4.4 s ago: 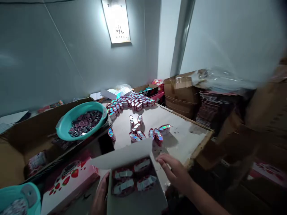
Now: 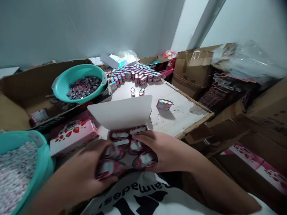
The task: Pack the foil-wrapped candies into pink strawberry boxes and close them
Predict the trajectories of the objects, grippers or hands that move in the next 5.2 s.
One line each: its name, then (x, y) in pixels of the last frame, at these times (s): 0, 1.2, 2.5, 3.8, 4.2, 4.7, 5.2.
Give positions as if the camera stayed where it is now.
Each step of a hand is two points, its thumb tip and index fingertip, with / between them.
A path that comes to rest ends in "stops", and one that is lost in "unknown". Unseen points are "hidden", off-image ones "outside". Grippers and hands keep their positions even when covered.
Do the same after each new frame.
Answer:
pink strawberry box: (128, 149) (128, 149) (127, 142) (132, 150) (127, 141) (125, 143) (125, 143)
pair of foil-topped candy cups: (110, 161) (120, 151) (123, 152) hidden hidden hidden hidden
pair of foil-topped candy cups: (143, 153) (133, 149) (141, 142) hidden hidden hidden hidden
left hand: (110, 175)/(111, 146) (121, 162)/(123, 140) (106, 139)/(106, 137) (136, 184)/(136, 150) (122, 154)/(126, 142) (121, 161)/(113, 144) (122, 163)/(113, 143)
right hand: (148, 166)/(132, 137) (135, 160)/(131, 138) (152, 122)/(148, 114) (141, 138)/(140, 124) (142, 148)/(141, 127) (137, 153)/(133, 139) (120, 155)/(112, 151)

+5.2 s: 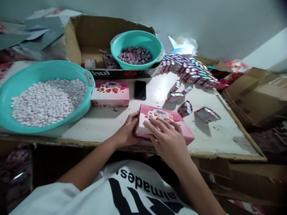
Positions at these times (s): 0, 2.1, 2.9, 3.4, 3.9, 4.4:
pink strawberry box: (164, 124) (159, 124) (158, 123) stops
left hand: (143, 139)/(145, 118) (142, 133)/(142, 120) (143, 134)/(141, 121) (146, 139)/(155, 131) (144, 141)/(150, 134) (143, 126)/(140, 116)
right hand: (150, 132)/(145, 123) (180, 143)/(180, 147) (175, 145)/(182, 146) (167, 142)/(167, 135) (164, 145)/(164, 138) (174, 135)/(174, 127)

